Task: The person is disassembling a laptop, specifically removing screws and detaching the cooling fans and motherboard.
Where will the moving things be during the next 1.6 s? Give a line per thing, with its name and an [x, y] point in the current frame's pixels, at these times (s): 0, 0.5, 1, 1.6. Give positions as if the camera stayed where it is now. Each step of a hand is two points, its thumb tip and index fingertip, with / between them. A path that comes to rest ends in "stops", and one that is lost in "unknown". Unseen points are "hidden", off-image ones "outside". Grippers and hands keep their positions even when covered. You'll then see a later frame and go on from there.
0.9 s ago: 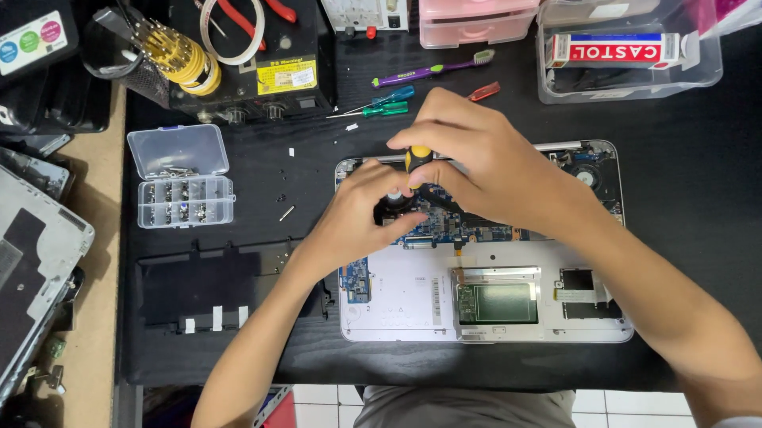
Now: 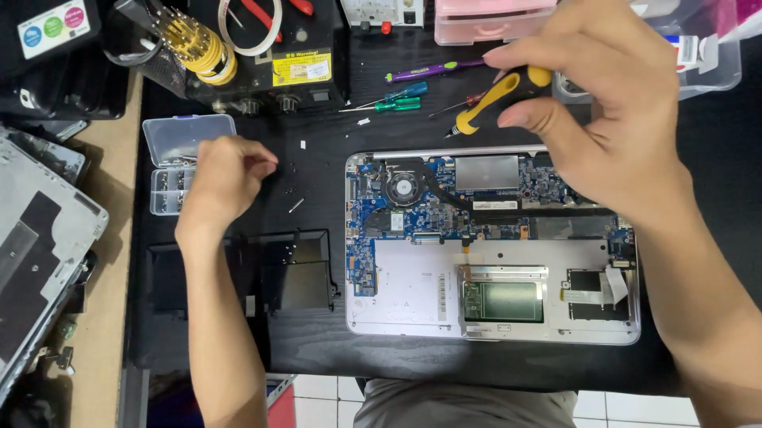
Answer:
yellow and black screwdriver: [498, 99] [489, 105] [469, 123] [367, 139]
left hand: [268, 167]/[279, 167] [301, 165]/[315, 161] [296, 164]/[312, 157] [384, 170]/[390, 163]
right hand: [505, 111]/[496, 59] [488, 118]/[484, 65] [470, 134]/[454, 90] [429, 185]/[412, 148]

